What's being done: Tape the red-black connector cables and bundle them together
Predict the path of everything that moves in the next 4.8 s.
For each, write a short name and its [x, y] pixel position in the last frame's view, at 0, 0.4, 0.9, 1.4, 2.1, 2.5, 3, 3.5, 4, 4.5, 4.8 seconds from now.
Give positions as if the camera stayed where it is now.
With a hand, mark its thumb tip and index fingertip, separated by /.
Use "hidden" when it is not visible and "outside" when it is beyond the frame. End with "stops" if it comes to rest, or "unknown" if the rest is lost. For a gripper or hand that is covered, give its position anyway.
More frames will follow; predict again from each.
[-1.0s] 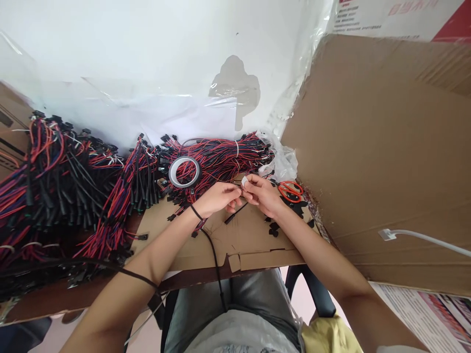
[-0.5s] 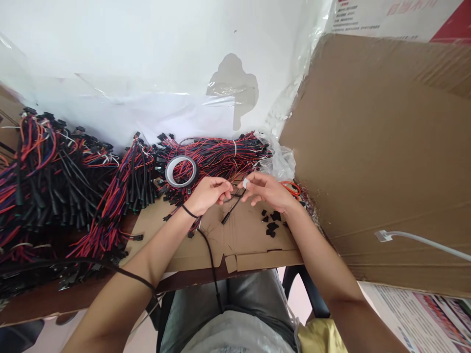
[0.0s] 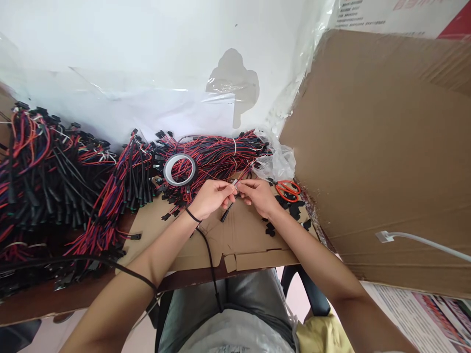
single red-black connector cable: [237, 190] [236, 190] [236, 186] [238, 188] [236, 191] [236, 191] [239, 191] [239, 191] [235, 194] [231, 199] [230, 193]
small piece of tape: [235, 183] [235, 184] [237, 187] [240, 191] [236, 198] [237, 198] [239, 194] hidden hidden hidden hidden
left hand: [235, 188]/[237, 195] [236, 188]/[236, 197] [237, 189]/[235, 193] [237, 185]/[237, 190] [239, 194]/[236, 205] [237, 197]/[234, 206] [233, 195]/[239, 192] [236, 193]/[237, 194] [237, 195]/[234, 196] [240, 205]/[236, 209] [229, 184]/[229, 190]
right hand: [236, 186]/[235, 191] [236, 188]/[237, 191] [248, 180]/[238, 175] [248, 183]/[238, 187] [240, 191]/[237, 192] [240, 191]/[238, 192] [246, 186]/[241, 190] [245, 189]/[241, 193] [241, 192]/[236, 192] [238, 199]/[232, 197] [239, 192]/[235, 192]

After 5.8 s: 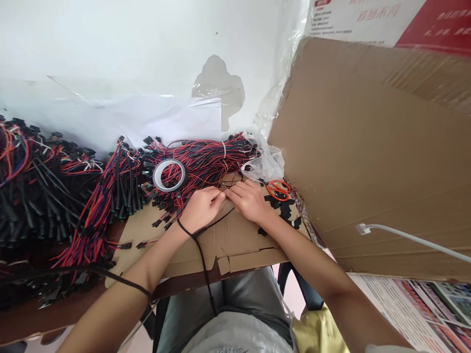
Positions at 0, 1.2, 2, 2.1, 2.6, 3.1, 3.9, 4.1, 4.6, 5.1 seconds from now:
single red-black connector cable: [224, 192] [222, 188] [182, 173] [153, 172] [95, 189] hidden hidden hidden hidden hidden
loose bunch of red-black cables: [102, 202] [102, 202] [102, 202] [102, 202] [102, 202] [107, 207] [103, 218] [95, 223] [88, 226] [105, 222]
left hand: [224, 193]/[223, 203] [217, 187]/[219, 192] [167, 197]/[179, 194] [131, 209]/[150, 202] [71, 228]/[81, 223] [104, 241]/[81, 238] [95, 242]/[93, 235] [53, 249]/[76, 245] [84, 236]/[82, 245] [85, 240]/[93, 247]
right hand: [228, 194]/[226, 196] [245, 176]/[242, 169] [213, 118]/[213, 129] [181, 107]/[182, 120] [113, 146]/[114, 154] [121, 162]/[123, 160] [108, 176]/[97, 171] [92, 217]/[91, 222] [91, 224]/[100, 227] [96, 238]/[105, 235]

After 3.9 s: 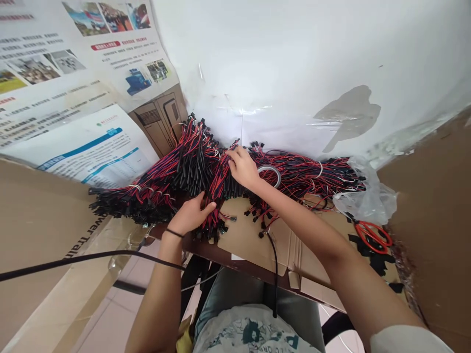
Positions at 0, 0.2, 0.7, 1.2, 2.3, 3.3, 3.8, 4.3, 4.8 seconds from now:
left hand: [214, 203]/[208, 196] [198, 197]/[202, 199] [208, 195]/[205, 200] [207, 198]/[208, 204] [209, 200]/[208, 205] [207, 200]/[208, 205] [209, 197]/[208, 204] [210, 201]/[208, 206] [203, 193]/[207, 199]
right hand: [232, 161]/[225, 155] [218, 186]/[213, 188] [220, 192]/[220, 195] [215, 200]/[216, 200] [211, 196]/[217, 193] [220, 193]/[212, 192] [212, 195]/[212, 191] [213, 195]/[220, 192] [214, 193]/[219, 191]

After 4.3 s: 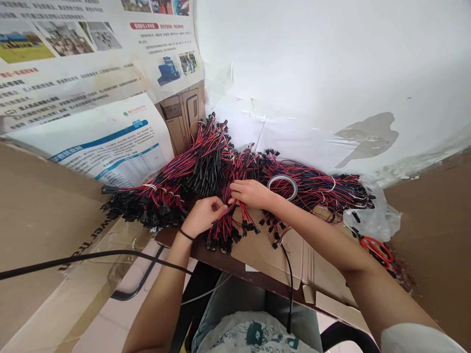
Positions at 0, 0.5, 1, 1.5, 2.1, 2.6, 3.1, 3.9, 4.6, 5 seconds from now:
left hand: [227, 207]/[223, 212] [221, 198]/[223, 204] [226, 204]/[223, 215] [224, 210]/[221, 215] [226, 207]/[220, 214] [231, 204]/[228, 212] [224, 208]/[221, 215] [219, 208]/[217, 214] [225, 212]/[223, 213] [227, 208]/[226, 214]

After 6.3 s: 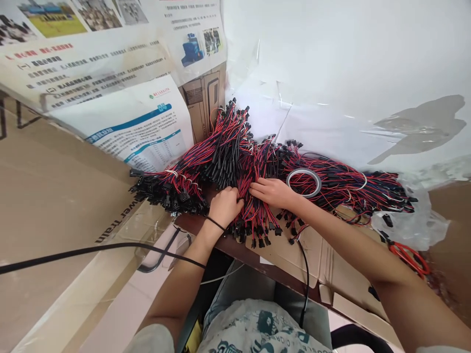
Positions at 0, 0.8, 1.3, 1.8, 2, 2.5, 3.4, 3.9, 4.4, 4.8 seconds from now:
left hand: [240, 199]/[238, 200] [247, 191]/[246, 197] [232, 191]/[232, 194] [242, 198]/[243, 205] [242, 196]/[244, 200] [246, 195]/[244, 202] [245, 195]/[247, 202] [240, 202]/[238, 206] [245, 196]/[245, 202] [244, 202]/[241, 206]

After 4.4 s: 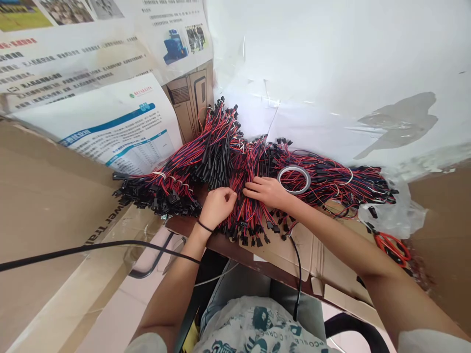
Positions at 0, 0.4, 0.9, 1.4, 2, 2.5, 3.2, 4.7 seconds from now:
left hand: [237, 196]/[237, 202] [237, 201]/[234, 206] [239, 194]/[240, 202] [236, 196]/[235, 202] [245, 197]/[247, 197] [234, 202]/[230, 201] [240, 192]/[240, 200] [229, 197]/[227, 198]

